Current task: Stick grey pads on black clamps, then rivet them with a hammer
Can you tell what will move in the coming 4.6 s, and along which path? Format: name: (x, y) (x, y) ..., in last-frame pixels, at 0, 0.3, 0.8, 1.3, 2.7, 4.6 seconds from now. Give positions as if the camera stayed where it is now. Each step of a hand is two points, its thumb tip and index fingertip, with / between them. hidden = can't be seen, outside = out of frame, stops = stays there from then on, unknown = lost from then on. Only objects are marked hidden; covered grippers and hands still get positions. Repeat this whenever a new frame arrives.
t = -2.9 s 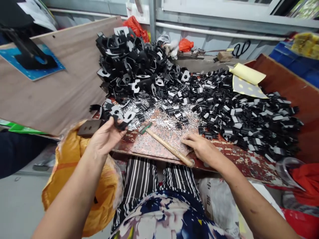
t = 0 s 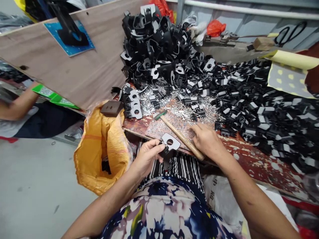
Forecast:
green-headed hammer with wooden handle: (178, 135) (178, 135) (178, 135) (178, 135) (181, 132) (181, 119)
black clamp with grey pad: (169, 145) (170, 144) (166, 143) (155, 152) (144, 134) hidden
black clamp with grey pad: (136, 114) (136, 114) (136, 114) (136, 114) (136, 114) (150, 131)
thin metal rivet pin: hidden (182, 144) (164, 143) hidden hidden hidden
left hand: (167, 147)/(160, 152) (161, 140)/(164, 145) (163, 140)/(163, 143) (156, 155)/(151, 147) (141, 129)/(143, 138) (147, 130)/(145, 130)
right hand: (199, 135)/(192, 133) (188, 143)/(189, 146) (169, 147)/(166, 150) (166, 150)/(160, 150) (196, 150)/(191, 135) (240, 140)/(233, 135)

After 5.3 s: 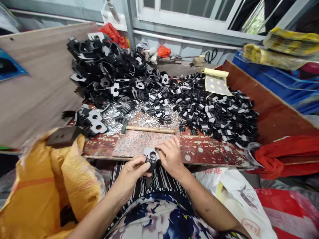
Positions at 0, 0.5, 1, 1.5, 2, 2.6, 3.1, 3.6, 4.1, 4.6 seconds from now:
black clamp with grey pad: (151, 158) (153, 154) (146, 155) (124, 150) (128, 155) (152, 164) (153, 156) (139, 154) (135, 153) (131, 162)
small black hinge clip: (176, 146) (154, 160) (147, 161) (122, 159) (126, 163) hidden hidden hidden hidden hidden
left hand: (152, 164)/(151, 166) (153, 157)/(154, 159) (146, 158)/(150, 160) (123, 159)/(125, 160) (125, 161)/(127, 163) (156, 172)/(152, 178) (148, 159)/(143, 166) (135, 150)/(136, 156) (129, 152)/(134, 156) (125, 169)/(128, 168)
right hand: (160, 148)/(155, 149) (159, 153)/(149, 152) (153, 157)/(141, 152) (146, 113)/(141, 115) (147, 109)/(148, 112) (153, 183)/(155, 166) (185, 135)/(181, 137) (143, 154)/(143, 157) (134, 158)/(133, 162) (135, 161)/(135, 165)

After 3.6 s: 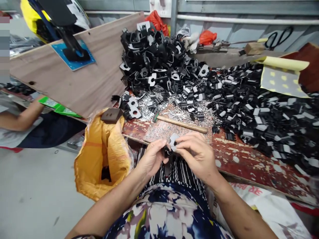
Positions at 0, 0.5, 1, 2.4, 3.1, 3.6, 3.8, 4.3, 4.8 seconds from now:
green-headed hammer with wooden handle: (179, 123) (179, 123) (179, 123) (169, 128) (163, 134) (171, 132) (174, 132) (177, 144) (177, 144)
black clamp with grey pad: (171, 146) (166, 144) (161, 151) (142, 139) (132, 144) hidden hidden hidden hidden
black clamp with grey pad: (134, 113) (134, 113) (134, 113) (134, 113) (134, 113) (134, 113) (134, 113) (152, 132) (159, 146)
small black hinge clip: hidden hidden hidden hidden hidden hidden hidden (200, 114) (189, 132)
left hand: (168, 142)/(167, 148) (163, 141)/(164, 146) (157, 156)/(158, 156) (138, 133)/(140, 143) (126, 136)/(131, 143) (125, 123)/(121, 116) (132, 116)/(127, 112) (149, 133)/(149, 132) (153, 146)/(156, 149)
right hand: (177, 148)/(176, 150) (168, 149)/(165, 153) (166, 151)/(165, 155) (188, 139)/(179, 126) (177, 141)/(172, 134) (178, 140)/(176, 133) (185, 136)/(180, 131) (200, 115)/(199, 113) (191, 133)/(185, 129)

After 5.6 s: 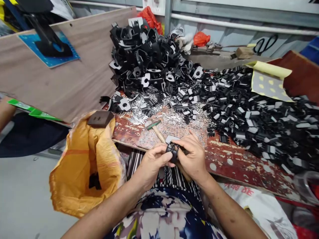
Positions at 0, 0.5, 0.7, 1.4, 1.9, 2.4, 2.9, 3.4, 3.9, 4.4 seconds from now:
black clamp with grey pad: (172, 146) (173, 149) (172, 149) (169, 150) (161, 143) (160, 145) (165, 149) (166, 149) (153, 148) (154, 147)
left hand: (176, 154)/(175, 154) (174, 158)/(172, 160) (171, 158)/(170, 160) (171, 160)/(167, 163) (165, 157)/(163, 158) (162, 158)/(160, 159) (167, 159)/(163, 162) (168, 157)/(158, 162) (142, 148)/(145, 151) (148, 145)/(151, 150)
right hand: (177, 146)/(170, 145) (176, 158)/(168, 150) (189, 147)/(180, 144) (208, 132)/(206, 134) (212, 115)/(211, 116) (206, 134)/(205, 136) (196, 130)/(193, 128) (179, 146)/(172, 141) (172, 133)/(167, 135) (156, 152)/(154, 157)

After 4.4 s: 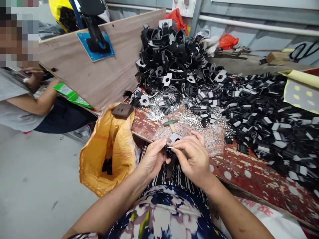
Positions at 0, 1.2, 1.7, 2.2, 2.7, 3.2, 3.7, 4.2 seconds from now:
green-headed hammer with wooden handle: (174, 131) (197, 139) (179, 147) (189, 139) stops
black clamp with grey pad: (172, 143) (154, 142) (153, 142) (97, 152) hidden hidden hidden hidden
black clamp with grey pad: (144, 100) (144, 100) (144, 100) (144, 100) (145, 100) (166, 136) (187, 166) (189, 171)
small black hinge clip: hidden hidden hidden hidden hidden (239, 163) (241, 159) (248, 157)
left hand: (168, 140)/(168, 146) (152, 134)/(155, 143) (152, 133)/(155, 142) (100, 130)/(99, 131) (143, 106)/(140, 102) (173, 138)/(162, 131) (186, 164)/(181, 166) (192, 170)/(186, 166)
right hand: (175, 148)/(173, 152) (201, 150)/(196, 135) (188, 152)/(181, 139) (189, 142)/(186, 134) (200, 145)/(195, 136) (237, 161)/(242, 167) (240, 160)/(244, 163) (271, 174)/(267, 170)

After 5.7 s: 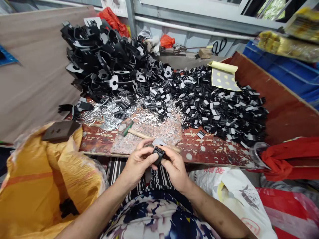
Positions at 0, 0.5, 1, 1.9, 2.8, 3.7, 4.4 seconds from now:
black clamp with grey pad: (159, 149) (152, 148) (147, 147) (130, 147) (128, 154) (127, 160) (130, 158)
small black hinge clip: (159, 157) (151, 155) hidden hidden hidden hidden hidden
thin metal rivet pin: hidden hidden hidden hidden hidden (147, 167) (129, 161)
left hand: (161, 156)/(160, 157) (155, 155)/(152, 159) (150, 154)/(145, 162) (127, 151)/(127, 156) (131, 160)/(125, 170) (117, 156)/(122, 162) (126, 157)/(134, 158)
right hand: (162, 158)/(154, 148) (172, 133)/(170, 136) (157, 159)/(145, 157) (156, 134)/(154, 136) (141, 150)/(141, 155) (153, 165)/(149, 170) (135, 159)/(135, 165)

